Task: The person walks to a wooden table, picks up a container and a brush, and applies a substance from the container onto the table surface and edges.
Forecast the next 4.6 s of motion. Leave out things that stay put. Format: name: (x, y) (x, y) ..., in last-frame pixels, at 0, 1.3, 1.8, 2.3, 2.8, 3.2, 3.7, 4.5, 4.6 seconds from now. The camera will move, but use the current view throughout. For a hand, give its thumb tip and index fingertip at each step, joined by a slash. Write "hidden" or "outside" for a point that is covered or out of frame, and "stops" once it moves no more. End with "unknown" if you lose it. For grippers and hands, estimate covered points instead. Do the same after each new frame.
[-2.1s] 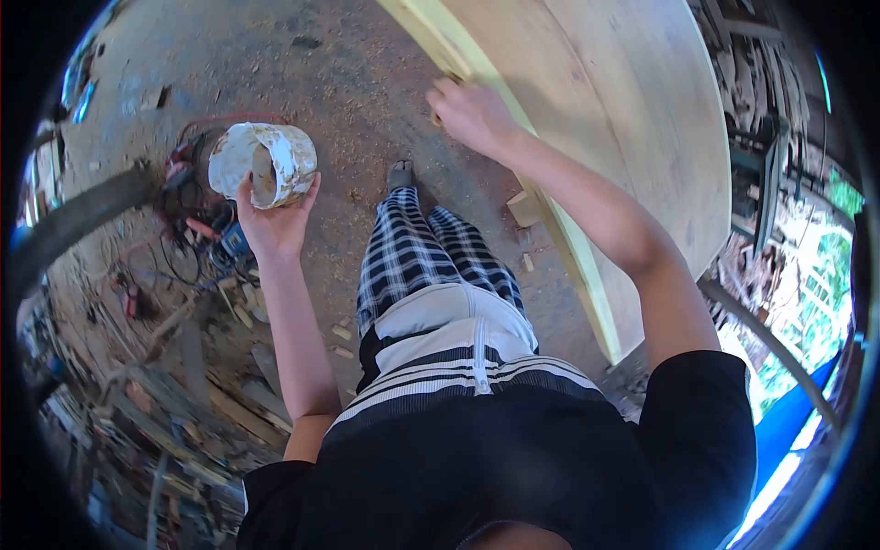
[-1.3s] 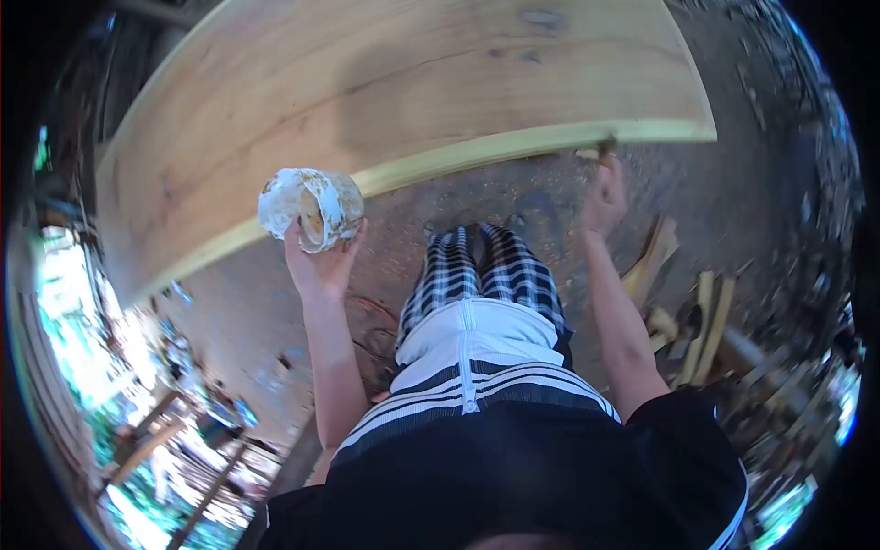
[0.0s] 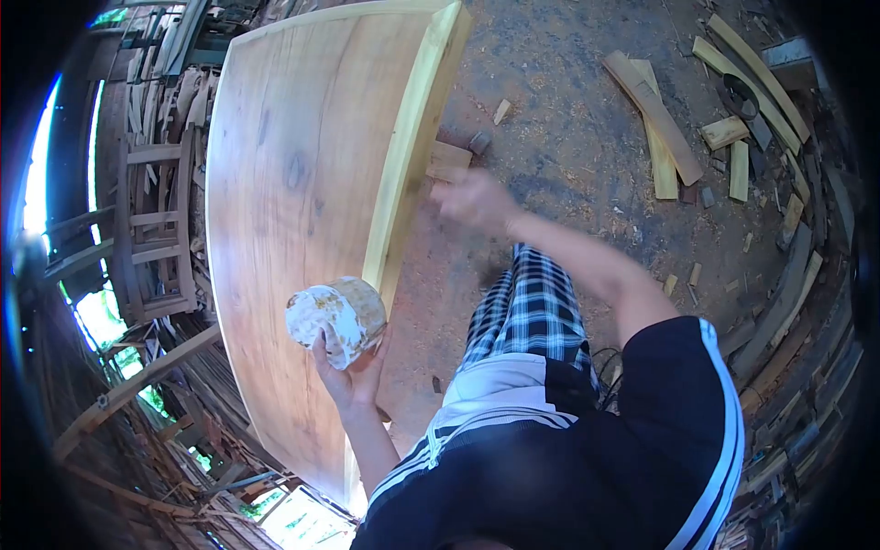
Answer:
white plastic container: (335, 320) (341, 255) (333, 267) (310, 291) (354, 312) (369, 313) (367, 311) (373, 302) (373, 285)
wooden-handled paintbrush: (435, 180) (467, 50) (484, 10) (381, 155) (402, 100) (390, 159) (365, 213) (343, 219) (334, 256)
left hand: (317, 335)/(332, 312) (315, 263)/(340, 252) (310, 276)/(336, 260) (292, 305)/(311, 283) (347, 323)/(357, 309) (363, 324)/(372, 310) (360, 320)/(368, 306) (370, 303)/(370, 322) (374, 290)/(361, 317)
right hand: (447, 211)/(436, 199) (479, 68)/(475, 50) (478, 16)/(472, 1) (383, 154)/(386, 148) (406, 96)/(411, 96) (382, 151)/(390, 154) (367, 213)/(369, 211) (342, 217)/(342, 217) (334, 250)/(330, 253)

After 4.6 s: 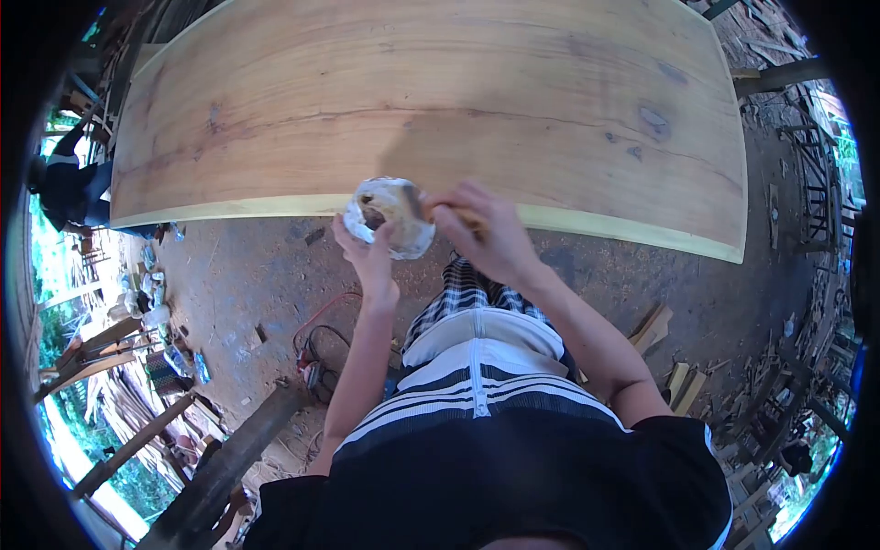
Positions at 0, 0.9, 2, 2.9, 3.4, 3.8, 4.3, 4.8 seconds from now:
white plastic container: (389, 217) (353, 173) (269, 129) (327, 96) (434, 63) (459, 73) (468, 61) (494, 60)
wooden-handled paintbrush: (437, 209) (444, 177) (519, 134) (651, 162) (540, 150) (707, 194) (648, 214) (626, 204)
left hand: (384, 227)/(337, 215) (353, 176)/(326, 181) (263, 131)/(257, 134) (319, 91)/(324, 95) (433, 56)/(425, 62) (460, 66)/(450, 71) (468, 54)/(460, 61) (500, 53)/(474, 58)
right hand: (448, 206)/(438, 197) (446, 183)/(441, 177) (527, 139)/(527, 133) (656, 163)/(655, 158) (545, 152)/(538, 146) (711, 200)/(711, 196) (660, 221)/(650, 216) (636, 212)/(632, 201)

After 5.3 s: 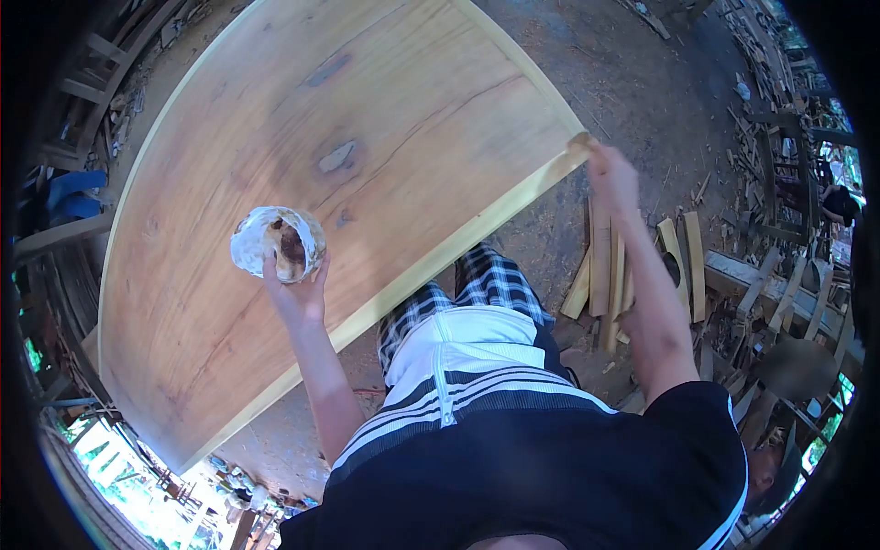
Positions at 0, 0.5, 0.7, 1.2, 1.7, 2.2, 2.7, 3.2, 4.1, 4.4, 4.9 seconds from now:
white plastic container: (278, 243) (279, 245) (281, 244) (277, 251) (273, 256) (278, 254) (285, 254) (311, 250) (423, 165) (433, 150) (408, 143)
wooden-handled paintbrush: (587, 147) (526, 135) (574, 84) (403, 135) (409, 70) (456, 50) (537, 163) (519, 98) (532, 95) outside outside
right hand: (595, 156)/(594, 146) (541, 132)/(531, 128) (576, 89)/(576, 80) (411, 127)/(403, 129) (419, 77)/(416, 64) (465, 40)/(457, 43) (553, 153)/(536, 152) (541, 108)/(517, 98) (552, 90)/(534, 94) outside/(441, 0) outside

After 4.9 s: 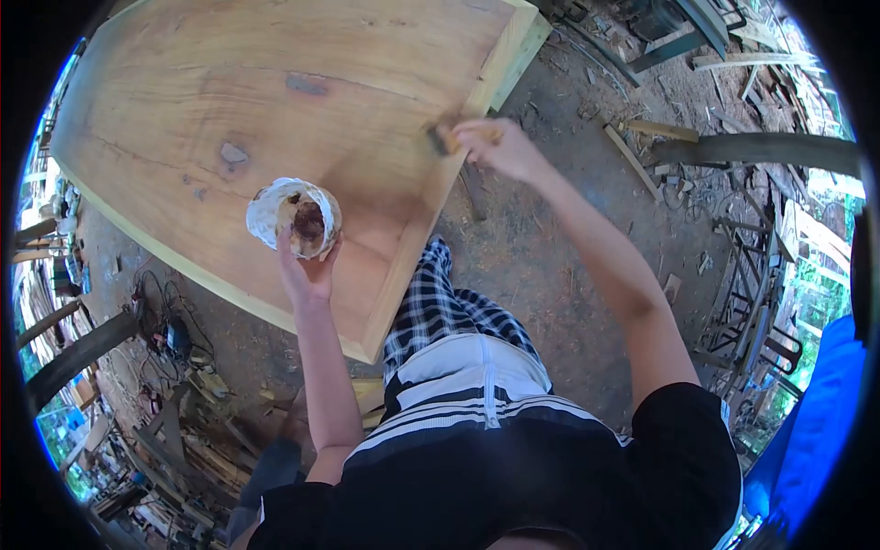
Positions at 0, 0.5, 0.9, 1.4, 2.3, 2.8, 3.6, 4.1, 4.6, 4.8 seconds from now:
white plastic container: (294, 217) (285, 163) (267, 185) (301, 141) (358, 71) (312, 89) (318, 85) (424, 35) (476, 12) (478, 8)
wooden-handled paintbrush: (457, 137) (388, 206) (517, 24) (465, 37) outside (468, 24) outside outside (601, 1) outside
left hand: (285, 224)/(293, 216) (278, 165)/(283, 164) (259, 184)/(265, 189) (292, 135)/(288, 152) (357, 61)/(344, 82) (313, 82)/(305, 102) (318, 78)/(311, 96) (435, 25)/(416, 49) (490, 2)/(465, 26) outside/(467, 23)
right hand: (462, 140)/(457, 135) (396, 217)/(386, 204) (512, 26)/(511, 27) (476, 28)/(466, 32) (530, 0)/outside (479, 18)/(470, 20) (501, 0)/outside outside (605, 1)/outside outside

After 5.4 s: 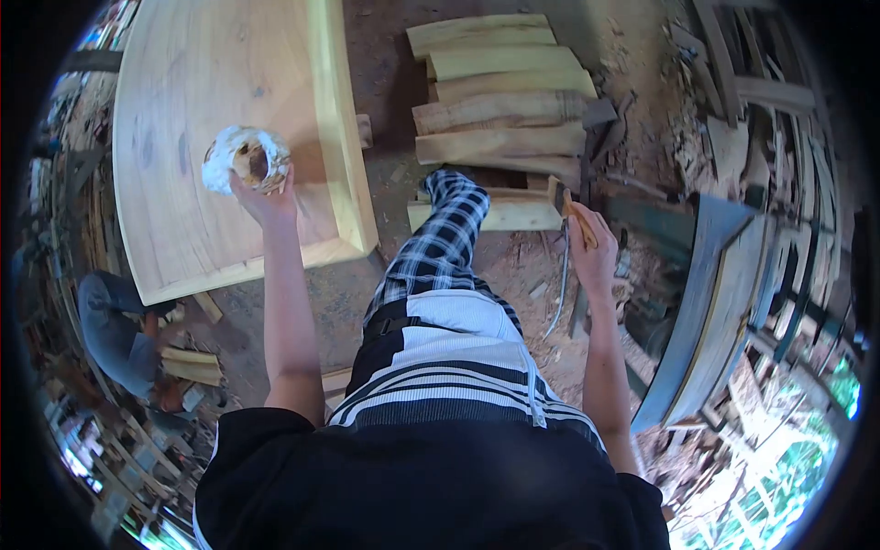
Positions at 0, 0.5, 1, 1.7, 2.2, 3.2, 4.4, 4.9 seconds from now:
white plastic container: (246, 161) (229, 143) (234, 154) (241, 168) (228, 157) (208, 32) outside outside
wooden-handled paintbrush: (569, 210) outside (304, 32) outside outside outside outside outside
left hand: (232, 169)/(247, 153) (212, 150)/(225, 149) (218, 164)/(226, 155) (218, 173)/(237, 173) (208, 170)/(217, 181) (195, 27)/(199, 51) outside outside
right hand: (576, 219)/(578, 206) outside (314, 28)/(310, 28) outside outside outside outside outside

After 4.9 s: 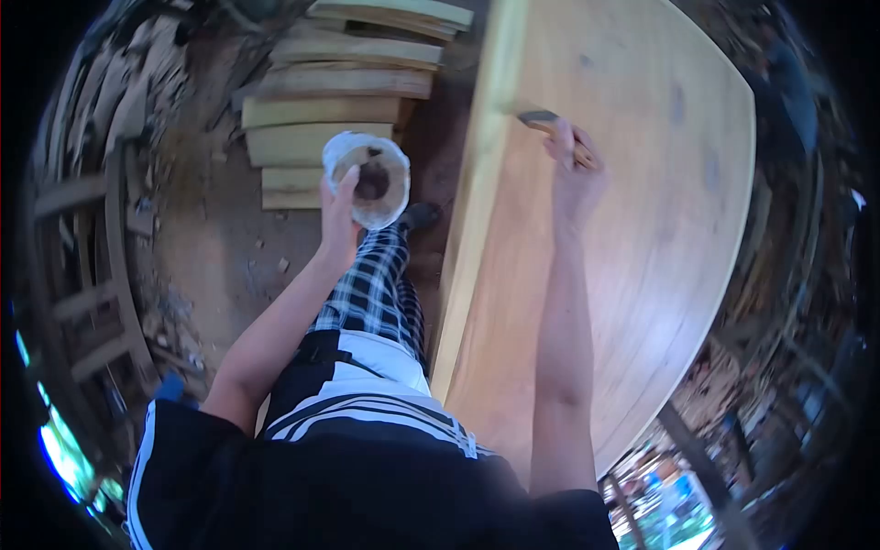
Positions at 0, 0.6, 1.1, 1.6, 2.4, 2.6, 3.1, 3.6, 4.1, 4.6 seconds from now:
white plastic container: (366, 179) (393, 162) (403, 139) (472, 145) (474, 270) (461, 291) (457, 297) (446, 301) (442, 322) (432, 343)
wooden-handled paintbrush: (555, 133) (624, 40) (593, 334) (694, 150) (514, 351) (472, 386) (427, 410) (364, 446) (391, 413) (377, 420)
left hand: (352, 173)/(346, 159) (378, 148)/(380, 146) (387, 124)/(395, 127) (461, 124)/(470, 122) (476, 270)/(483, 254) (464, 294)/(471, 280) (461, 303)/(463, 283) (450, 308)/(455, 290) (444, 330)/(452, 310) (433, 352)/(447, 334)
right hand: (557, 129)/(549, 136) (617, 27)/(621, 49) (618, 323)/(609, 328) (697, 149)/(693, 146) (513, 353)/(516, 345) (474, 396)/(476, 387) (417, 405)/(415, 403) (361, 444)/(366, 441) (385, 421)/(392, 414) (356, 411)/(365, 410)

